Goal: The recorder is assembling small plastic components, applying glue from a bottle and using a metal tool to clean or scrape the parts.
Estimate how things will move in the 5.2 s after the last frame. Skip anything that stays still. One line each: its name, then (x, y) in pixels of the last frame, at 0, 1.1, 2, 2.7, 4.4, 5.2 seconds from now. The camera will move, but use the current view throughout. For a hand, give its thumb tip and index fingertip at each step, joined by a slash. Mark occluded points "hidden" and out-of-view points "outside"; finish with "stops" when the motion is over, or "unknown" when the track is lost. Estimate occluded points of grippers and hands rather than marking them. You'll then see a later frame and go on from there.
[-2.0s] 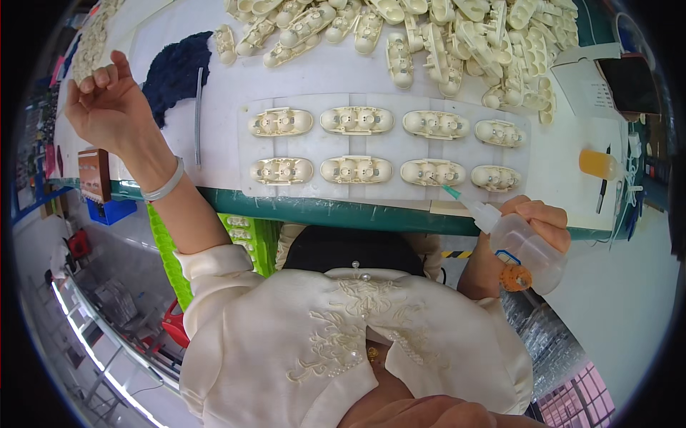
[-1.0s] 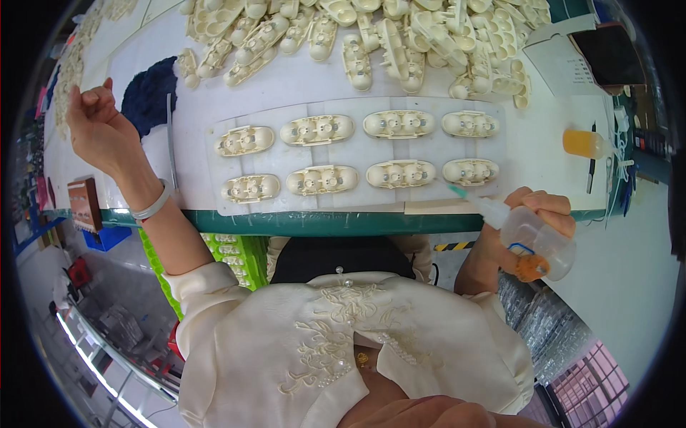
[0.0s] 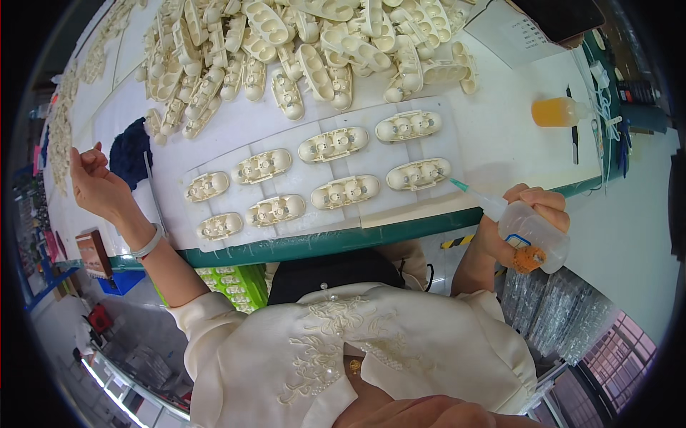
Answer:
clear glue bottle with green nozzle: (532, 234) (574, 184) (535, 63) (486, 41) (519, 75) (519, 75)
thin ribbed silver metal rod: (152, 190) (152, 190) (152, 190) (156, 175) (520, 232) (525, 226)
left hand: (73, 154)/(89, 157) (73, 157)/(91, 160) (152, 229)/(141, 222) (171, 202)/(158, 188) unknown
right hand: (514, 253)/(533, 208) (591, 197)/(601, 174) (513, 87)/(540, 64) (451, 69)/(452, 28) (485, 220)/(475, 204) (493, 210)/(484, 194)

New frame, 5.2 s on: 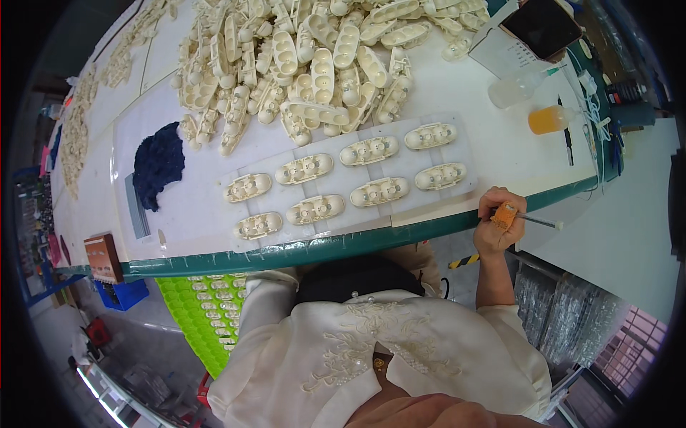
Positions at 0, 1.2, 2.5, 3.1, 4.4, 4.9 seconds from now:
thin ribbed silver metal rod: (531, 219) (470, 252) (417, 82) (444, 81) (430, 91) (410, 91)
right hand: (501, 207)/(492, 195) (433, 257)/(432, 245) (449, 144)/(437, 126) (446, 145)/(440, 128) (451, 123)/(443, 127) (453, 120)/(444, 121)

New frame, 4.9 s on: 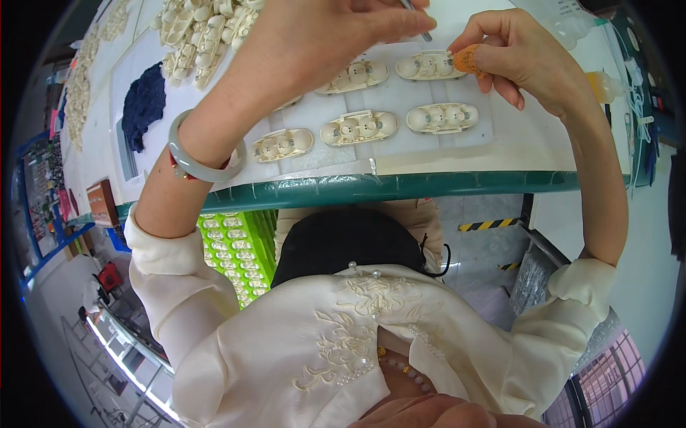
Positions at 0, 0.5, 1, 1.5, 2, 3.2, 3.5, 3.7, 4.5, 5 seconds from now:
thin ribbed silver metal rod: (411, 9) (398, 16) hidden hidden hidden outside outside outside (346, 8) (382, 18)
left hand: (428, 16)/(416, 5) (413, 32)/(404, 18) (426, 6)/outside (448, 42)/(411, 21) (445, 46)/(413, 27) (401, 13)/(413, 63) (413, 14)/(418, 63) (425, 14)/(428, 61) (358, 8)/(396, 21) outside/(404, 20)
right hand: (472, 55)/(460, 56) (475, 60)/(478, 72) (471, 59)/(473, 70) (471, 57)/(471, 69) (461, 54)/(466, 68) (486, 51)/(471, 43) (468, 56)/(445, 34) (463, 59)/(446, 37) (494, 47)/(491, 46) (463, 69)/(451, 59)

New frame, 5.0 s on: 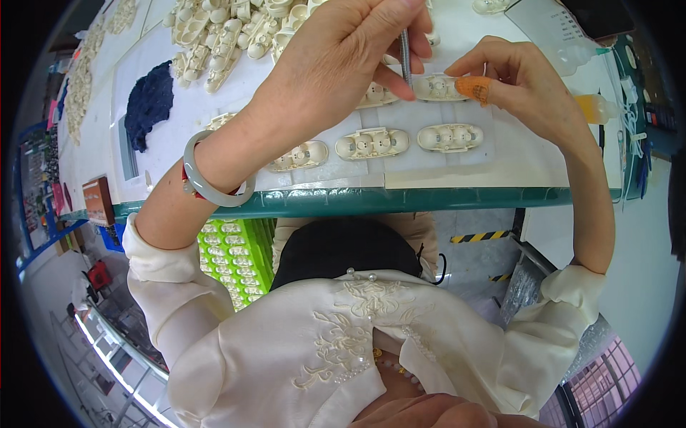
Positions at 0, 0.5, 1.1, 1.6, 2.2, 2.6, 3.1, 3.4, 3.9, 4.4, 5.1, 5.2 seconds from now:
thin ribbed silver metal rod: (405, 41) (423, 48) (437, 44) (439, 44) (446, 48) (407, 48) (351, 54) (348, 39) (357, 40) (345, 44) (327, 50) (332, 51)
left hand: (417, 3)/(424, 44) (432, 10)/(429, 15) (464, 33)/(445, 29) (465, 36)/(455, 24) (448, 82)/(447, 58) (397, 6)/outside (375, 73)/(364, 58) (377, 79)/(370, 65) (372, 86)/(371, 71) (344, 41)/(332, 34) (352, 83)/(347, 74) (353, 87)/(348, 76)
right hand: (471, 91)/(459, 81) (470, 86)/(458, 80) (471, 84)/(451, 67) (464, 81)/(452, 71) (458, 80)/(455, 83) (455, 73)/(459, 82) (453, 80)/(470, 84) (470, 74)/(464, 77) (393, 73)/(387, 79) (387, 79)/(394, 87) (389, 77)/(397, 83) (388, 71)/(390, 79)

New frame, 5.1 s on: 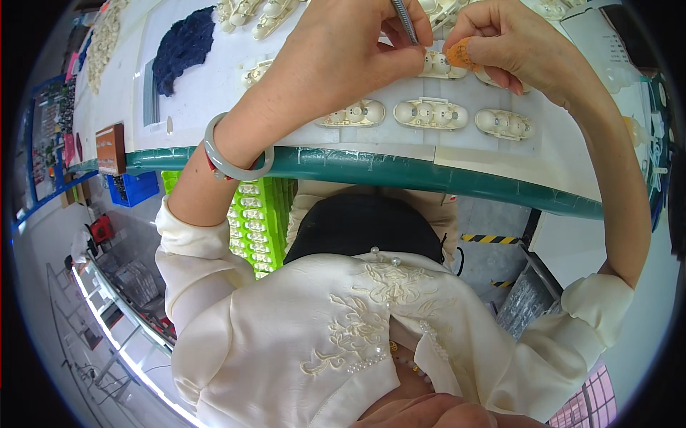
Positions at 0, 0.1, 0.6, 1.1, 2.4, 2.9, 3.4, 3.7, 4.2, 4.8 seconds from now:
thin ribbed silver metal rod: (402, 13) (406, 15) (405, 18) (330, 5) hidden (308, 20) (334, 15) (330, 22) (289, 20) (311, 23)
left hand: (422, 50)/(417, 41) (422, 55)/(419, 43) (418, 55)/(416, 41) (356, 19)/(345, 7) outside (354, 58)/(350, 44) (361, 47)/(350, 33) (358, 55)/(348, 40) (309, 27)/(300, 19) (331, 51)/(323, 43)
right hand: (455, 54)/(461, 62) (456, 48)/(456, 56) (438, 52)/(445, 60) (435, 56)/(448, 63) (432, 54)/(446, 62) (451, 53)/(443, 56) (450, 51)/(440, 51) (404, 40)/(402, 45) (369, 49)/(373, 58) (396, 37)/(382, 45)

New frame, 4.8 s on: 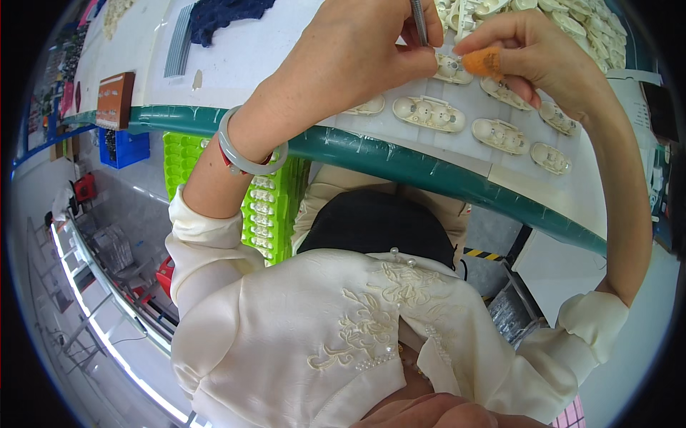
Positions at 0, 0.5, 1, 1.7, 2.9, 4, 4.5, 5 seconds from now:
thin ribbed silver metal rod: (418, 15) (409, 17) outside (330, 2) (306, 11) (297, 19) (213, 63) (476, 85)
left hand: (429, 49)/(423, 38) (428, 55)/(422, 40) (369, 1)/outside (366, 44)/(362, 22) (325, 13)/outside (331, 39)/(322, 31) (271, 64)/(259, 39) (511, 135)/(513, 107)
right hand: (482, 56)/(465, 57) (447, 53)/(444, 62) (451, 52)/(442, 57) (460, 58)/(445, 57) (378, 44)/(385, 47) (357, 34)/(363, 43) (366, 30)/(378, 42) (572, 162)/(566, 138)

